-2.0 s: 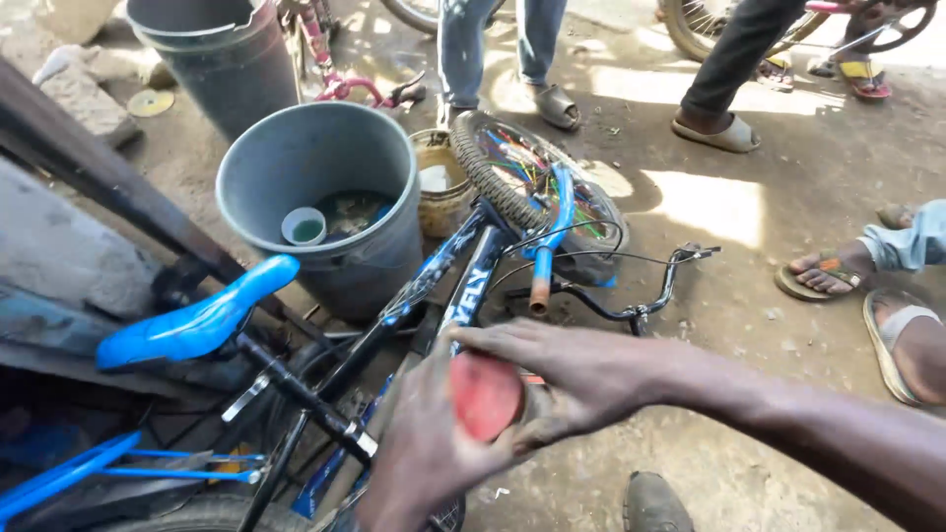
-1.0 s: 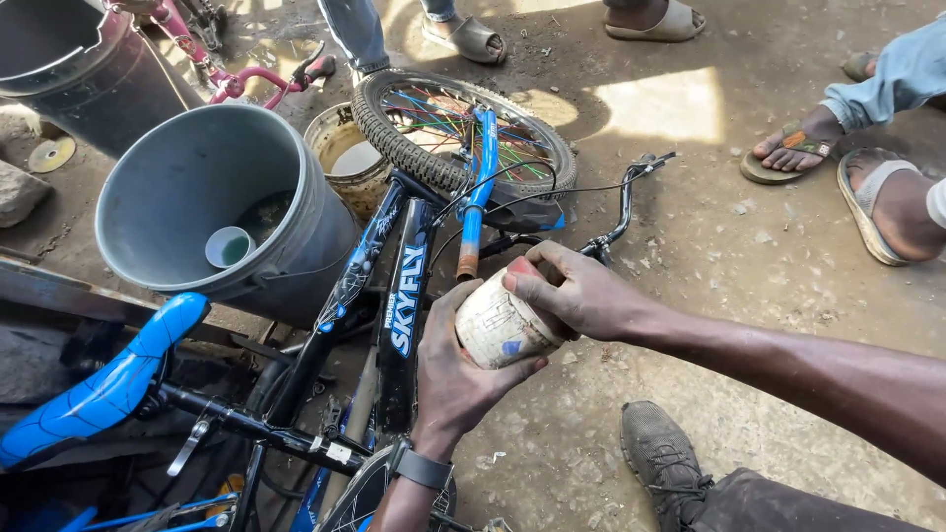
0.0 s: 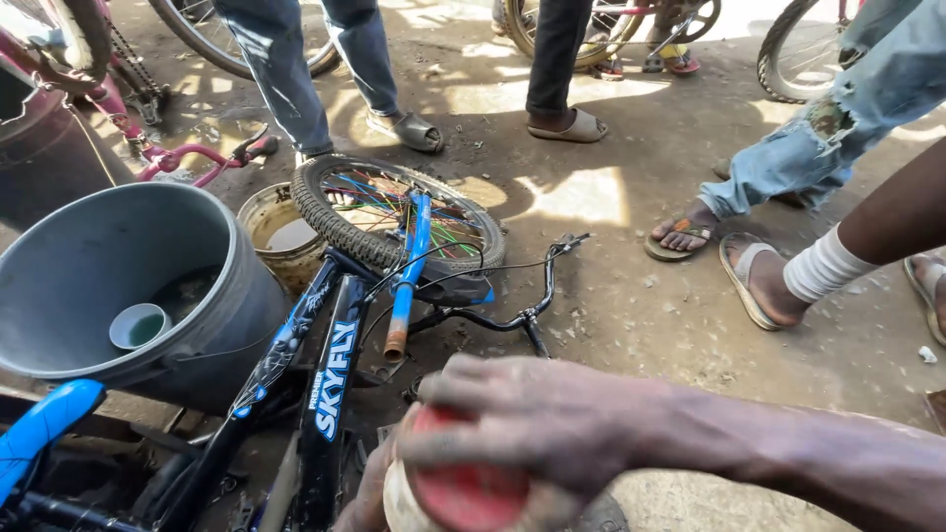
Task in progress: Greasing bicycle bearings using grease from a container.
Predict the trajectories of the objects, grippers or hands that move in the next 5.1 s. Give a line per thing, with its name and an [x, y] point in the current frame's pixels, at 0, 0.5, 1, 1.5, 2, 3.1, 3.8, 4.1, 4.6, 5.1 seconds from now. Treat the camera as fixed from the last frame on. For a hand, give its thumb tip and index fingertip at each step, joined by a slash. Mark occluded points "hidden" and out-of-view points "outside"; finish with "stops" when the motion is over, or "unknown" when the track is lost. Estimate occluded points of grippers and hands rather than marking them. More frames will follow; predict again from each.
white grease jar: [436, 488] [414, 450] [415, 475] [422, 478] [487, 436] [481, 476] stops
red jar lid: [464, 473] [444, 423] [454, 468] [451, 439] [492, 383] [510, 418] stops
metal bearing cup: hidden hidden hidden [414, 383] [414, 383] [414, 383] [414, 383] [419, 380] [414, 388] [450, 407]
thin ball bearing ring: hidden hidden hidden hidden hidden hidden hidden hidden [421, 395] [456, 415]
left hand: [419, 359]/[490, 381] [373, 392]/[456, 417] [391, 402]/[439, 443] [381, 407]/[418, 449] [433, 395]/[457, 418] [414, 486]/[405, 481] [374, 498]/[371, 493] [375, 496]/[370, 488] [397, 430]/[414, 434] [450, 421]/[465, 417]
right hand: [470, 486]/[405, 440] [456, 504]/[391, 387] [489, 481]/[418, 514] [460, 512]/[402, 400] [485, 423]/[460, 392] [505, 392]/[500, 383] [427, 398]/[417, 373] [425, 394]/[415, 373] [425, 414]/[411, 384] [460, 435]/[448, 384]

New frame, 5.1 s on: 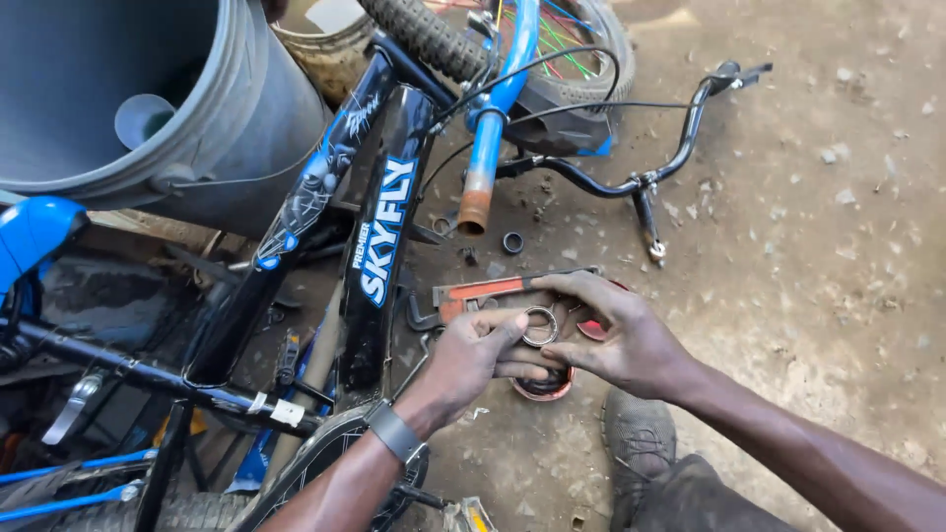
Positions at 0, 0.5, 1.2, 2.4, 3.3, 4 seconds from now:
metal bearing cup: [540, 327] [517, 389] [494, 432] [493, 394] [502, 393] [496, 375]
thin ball bearing ring: [540, 327] [520, 380] [502, 414] [508, 365] [592, 290] [597, 334]
left hand: [529, 330]/[546, 325] [512, 371]/[532, 383] [496, 411]/[502, 432] [465, 350]/[508, 353] [486, 380]/[503, 384] [486, 372]/[491, 358]
right hand: [544, 360]/[538, 289] [522, 415]/[509, 366] [508, 451]/[489, 400] [511, 375]/[493, 347] [593, 288]/[588, 280] [529, 424]/[530, 366]

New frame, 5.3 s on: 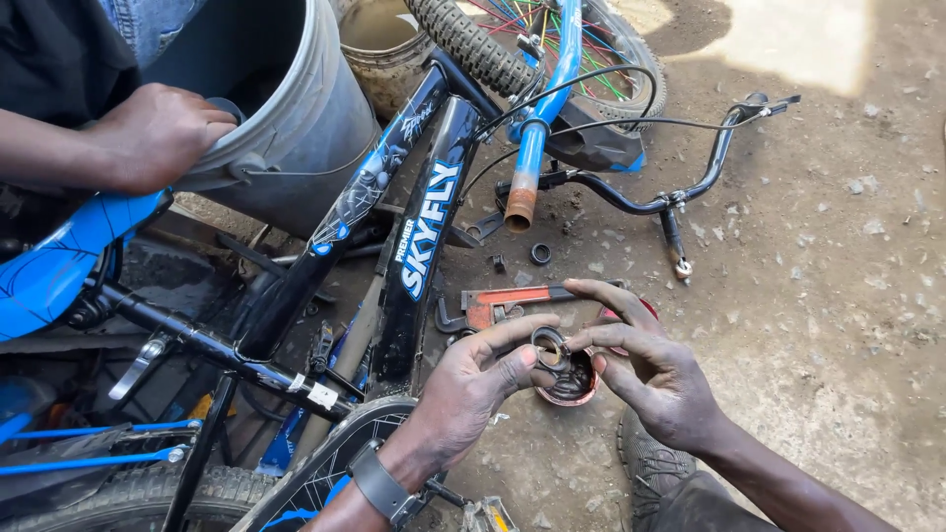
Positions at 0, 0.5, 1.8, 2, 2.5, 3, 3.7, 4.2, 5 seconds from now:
metal bearing cup: [548, 349] [541, 343] [560, 346] [576, 385] [466, 516] [525, 511] [554, 527] [513, 527] [548, 529]
left hand: [537, 353]/[559, 322] [532, 351]/[548, 315] [570, 385]/[546, 314] [586, 450]/[546, 325] outside/[482, 400] outside/[549, 421] outside/[566, 419] outside/[484, 472] outside/[501, 468]
right hand: [597, 358]/[567, 352] [605, 360]/[563, 347] [588, 394]/[612, 265] [612, 438]/[630, 238] outside/[520, 517] outside outside outside outside/[559, 334]

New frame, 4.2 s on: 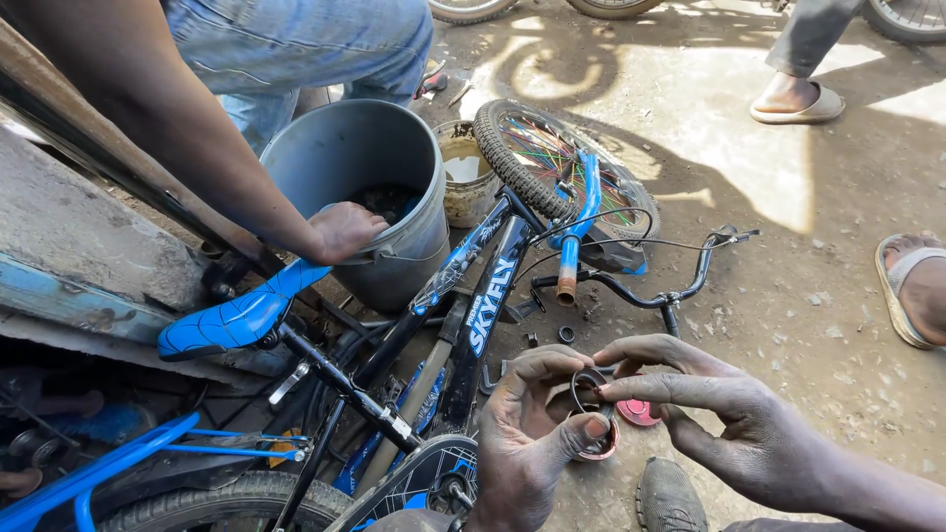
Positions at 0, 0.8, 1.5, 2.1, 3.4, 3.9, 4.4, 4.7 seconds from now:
left hand: [602, 421]/[579, 371] [628, 413]/[591, 359] [565, 394]/[598, 368] [558, 386]/[590, 363] [560, 376]/[582, 379] [569, 380]/[575, 376] [578, 394]/[592, 364] [580, 394]/[598, 365]
right hand: [667, 410]/[599, 399] [616, 432]/[608, 321] [666, 401]/[601, 360] [651, 394]/[586, 372] [660, 422]/[601, 397] [668, 434]/[616, 417] [664, 384]/[610, 374] [657, 383]/[605, 377]

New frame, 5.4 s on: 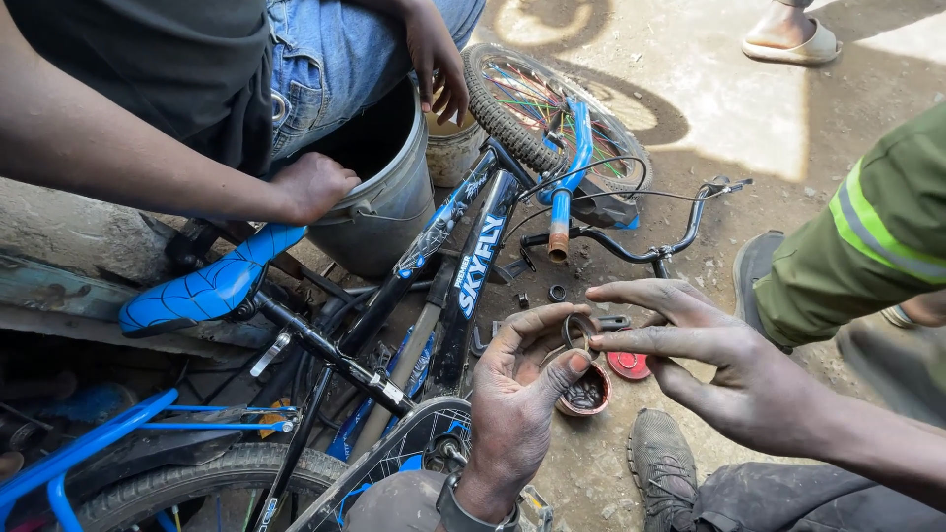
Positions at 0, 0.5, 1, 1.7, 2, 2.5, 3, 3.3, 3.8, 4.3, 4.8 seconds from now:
metal bearing cup: [578, 335] [586, 344] [569, 332] [579, 338] [576, 339] [559, 333] [574, 346] [559, 323] [608, 346] [592, 358] [614, 348]
left hand: [586, 355]/[570, 310] [589, 371]/[574, 317] [575, 356]/[561, 308] [590, 367]/[562, 316] [590, 374]/[559, 322] [557, 362]/[546, 309] [555, 365]/[567, 312] [543, 340]/[543, 297] [602, 351]/[598, 323] [590, 355]/[592, 345] [605, 339]/[615, 336]
right hand: [651, 361]/[588, 345] [659, 354]/[595, 331] [682, 334]/[622, 330] [661, 359]/[593, 351] [668, 343]/[599, 329] [686, 343]/[616, 335] [668, 349]/[599, 336] [658, 343]/[611, 345] [658, 333]/[647, 323] [633, 356]/[627, 329] [639, 341]/[642, 313]

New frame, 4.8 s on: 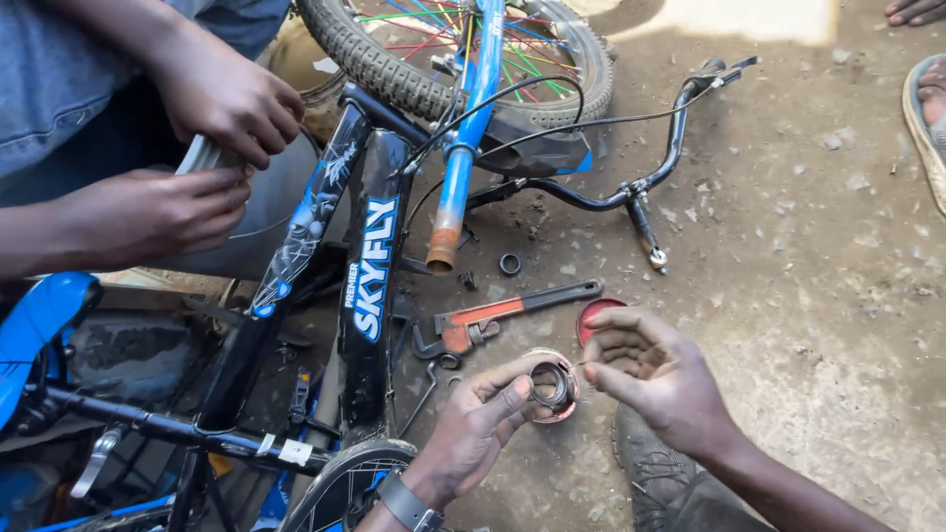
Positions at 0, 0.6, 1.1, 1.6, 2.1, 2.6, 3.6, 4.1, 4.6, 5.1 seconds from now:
metal bearing cup: [548, 386] [560, 382] [566, 403] [562, 410] [556, 409] [554, 410] [477, 420] [486, 418] [479, 412] [481, 391]
thin ball bearing ring: [581, 364] [560, 382] [567, 403] [562, 410] [556, 409] [554, 410] [481, 421] [489, 419] [482, 413] [483, 391]
dark metal bearing cup: [508, 265] [508, 265] [508, 265] [508, 265] [508, 265] [508, 265] hidden hidden [537, 261] [563, 268]
left hand: [529, 382]/[555, 360] [541, 380]/[572, 360] [561, 394]/[581, 374] [552, 400]/[567, 383] [544, 399]/[561, 382] [541, 401]/[558, 383] [465, 410]/[484, 398] [475, 403]/[492, 395] [469, 399]/[487, 390] [481, 388]/[493, 376]
right hand: [584, 370]/[589, 321] [571, 371]/[576, 317] [569, 388]/[571, 330] [568, 403]/[571, 348] [564, 403]/[564, 350] [559, 400]/[562, 350] [520, 263]/[511, 228] [506, 279]/[501, 235] [512, 278]/[509, 238] [537, 278]/[540, 238]

